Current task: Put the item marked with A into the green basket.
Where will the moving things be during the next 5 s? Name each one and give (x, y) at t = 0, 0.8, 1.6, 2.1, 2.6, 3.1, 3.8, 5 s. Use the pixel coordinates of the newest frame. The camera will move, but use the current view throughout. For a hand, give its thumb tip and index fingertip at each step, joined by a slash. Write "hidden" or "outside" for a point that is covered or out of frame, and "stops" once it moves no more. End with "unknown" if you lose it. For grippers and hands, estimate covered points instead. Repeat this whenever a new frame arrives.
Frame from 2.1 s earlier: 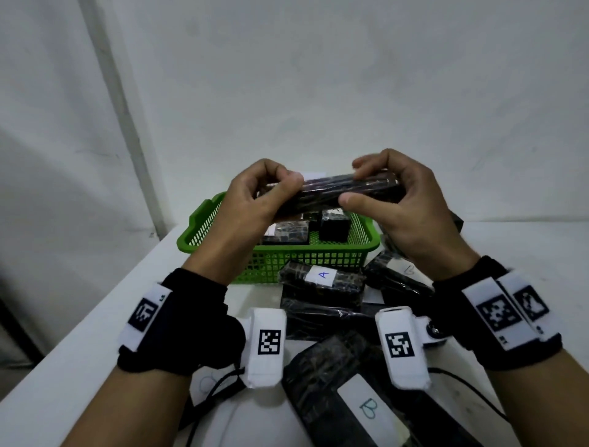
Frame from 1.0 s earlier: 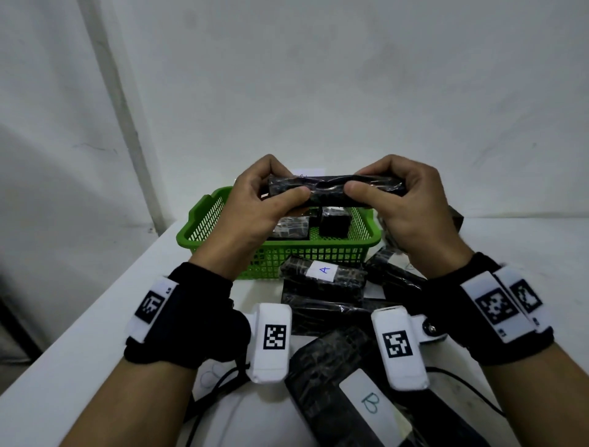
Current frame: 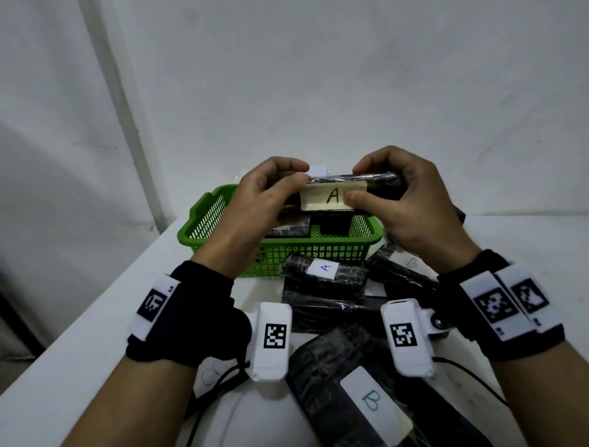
flat black package with yellow A label: (336, 193) (338, 178) (345, 179) (329, 176) (318, 186) (331, 175) (305, 173) (257, 238)
left hand: (301, 179)/(309, 172) (322, 178)/(324, 174) (338, 221)/(328, 195) (309, 192)/(312, 167) (322, 213)/(308, 176) (326, 210)/(315, 172) (308, 200)/(294, 156) (215, 215)/(220, 209)
right hand: (344, 195)/(355, 175) (324, 213)/(333, 160) (335, 188)/(343, 162) (348, 179)/(346, 172) (338, 172)/(339, 154) (344, 169)/(334, 154) (329, 188)/(321, 168) (255, 248)/(248, 252)

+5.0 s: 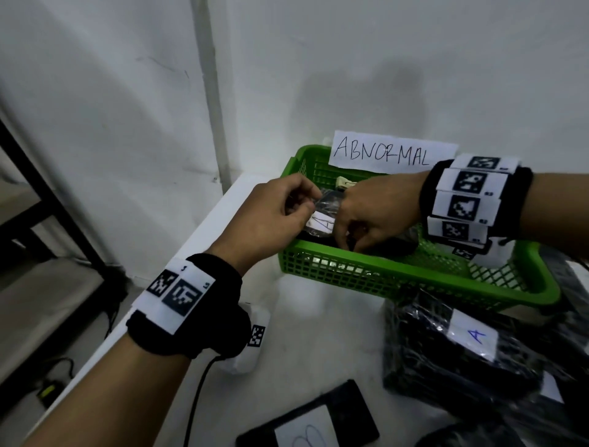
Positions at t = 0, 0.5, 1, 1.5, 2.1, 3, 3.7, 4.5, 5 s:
small black package with blue A label: (473, 339) (473, 339) (489, 332) outside outside outside outside outside outside
left hand: (312, 203)/(322, 198) (402, 222)/(399, 229) (461, 316)/(437, 289) (577, 269)/(575, 228) outside outside/(584, 207) (578, 251)/outside outside/(586, 233) outside
right hand: (351, 253)/(340, 254) (424, 230)/(433, 233) (514, 396)/(499, 319) (588, 309)/(568, 304) outside outside outside outside outside

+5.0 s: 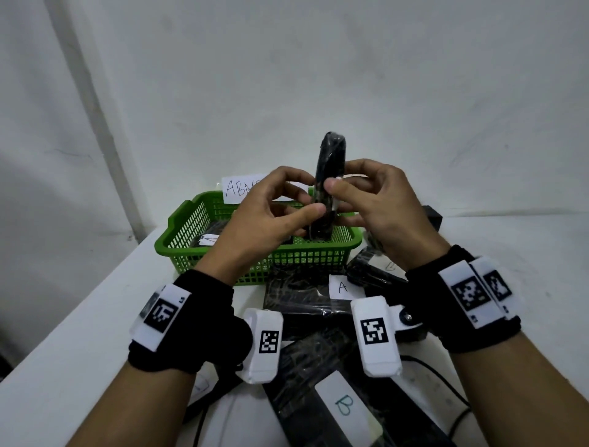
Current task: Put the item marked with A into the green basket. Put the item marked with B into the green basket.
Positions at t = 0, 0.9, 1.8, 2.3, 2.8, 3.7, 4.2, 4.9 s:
small black package with blue A label: (327, 184) (320, 187) (327, 193) (323, 190) (303, 200) (290, 227) (277, 244) (283, 235)
left hand: (320, 205)/(315, 181) (296, 184)/(305, 171) (322, 213)/(319, 184) (310, 203)/(312, 170) (291, 198)/(295, 174) (276, 200)/(281, 198) (267, 237)/(264, 243) (292, 210)/(295, 214)
right hand: (327, 182)/(329, 172) (322, 200)/(341, 154) (320, 187)/(333, 164) (336, 183)/(318, 168) (295, 242)/(312, 149) (297, 219)/(308, 210) (287, 240)/(290, 234) (322, 224)/(325, 214)

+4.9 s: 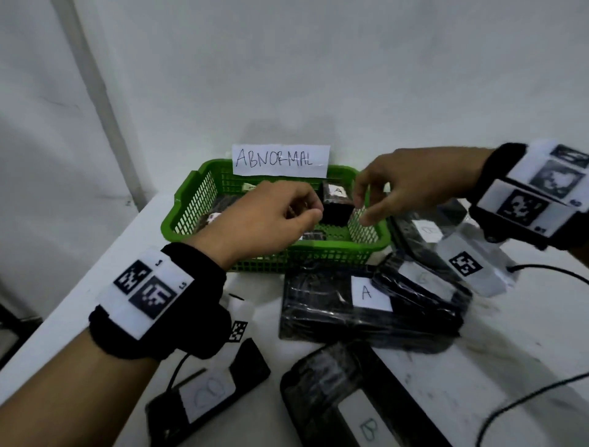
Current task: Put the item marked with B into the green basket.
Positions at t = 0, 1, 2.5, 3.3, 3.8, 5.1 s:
small black package with B label: (423, 287) (399, 230) (415, 214) (411, 198) (397, 199) (434, 202)
left hand: (324, 210)/(325, 213) (394, 230)/(375, 212) (396, 215)/(390, 177) (390, 217)/(391, 183) (377, 200)/(367, 156) (421, 243)/(415, 182)
right hand: (354, 226)/(357, 212) (416, 228)/(414, 206) (410, 215)/(418, 195) (428, 177)/(422, 167) (410, 199)/(437, 161) (422, 203)/(444, 150)

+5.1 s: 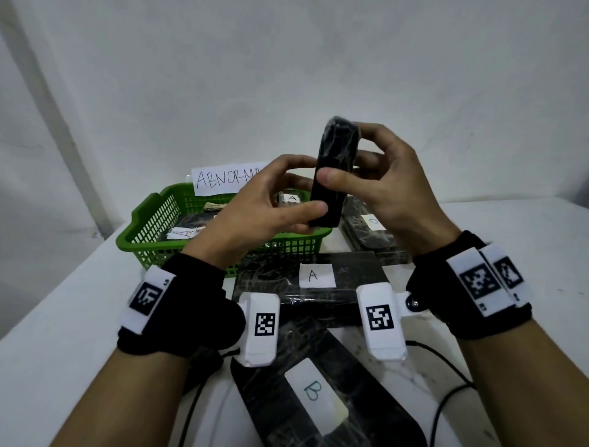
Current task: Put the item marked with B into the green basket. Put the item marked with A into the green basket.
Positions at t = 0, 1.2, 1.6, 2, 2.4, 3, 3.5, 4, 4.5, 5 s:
small black package with B label: (334, 171) (329, 183) (323, 177) (318, 159) (403, 131) (433, 200) (423, 208) (420, 202) (425, 201) (432, 201)
left hand: (326, 205)/(322, 161) (330, 201)/(319, 164) (316, 222)/(316, 156) (317, 177)/(310, 132) (395, 125)/(402, 120) (419, 218)/(405, 205) (412, 222)/(402, 208) (419, 215)/(407, 206) (390, 175)/(386, 184) (328, 275)/(324, 268)
right hand: (323, 173)/(340, 133) (326, 174)/(335, 149) (335, 157)/(309, 164) (337, 140)/(319, 151) (398, 169)/(414, 144) (426, 212)/(445, 203) (438, 208)/(426, 201) (422, 212)/(429, 196) (394, 202)/(406, 208) (352, 324)/(327, 256)

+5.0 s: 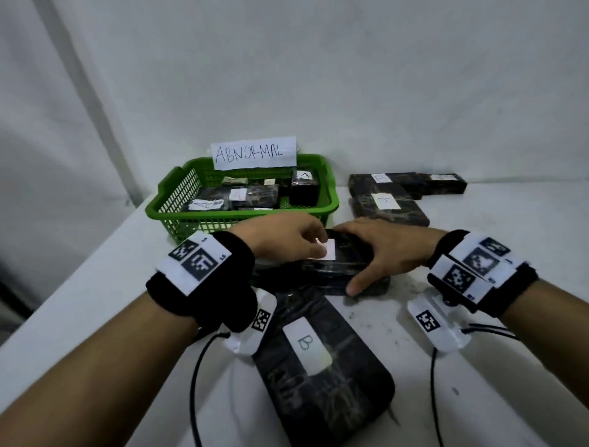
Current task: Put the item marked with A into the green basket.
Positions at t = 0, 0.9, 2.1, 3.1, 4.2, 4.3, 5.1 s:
large black package with A label: (320, 264) (271, 138) (277, 132) (290, 134) (285, 130) (292, 149) (279, 143)
left hand: (327, 249)/(325, 243) (214, 148)/(212, 138) (229, 125)/(202, 116) (234, 138)/(210, 114) (222, 143)/(215, 122) (227, 158)/(212, 116) (251, 123)/(244, 108)
right hand: (346, 293)/(331, 232) (297, 168)/(352, 64) (294, 134)/(331, 103) (315, 140)/(346, 106) (329, 126)/(362, 73) (320, 142)/(357, 86) (253, 170)/(290, 83)

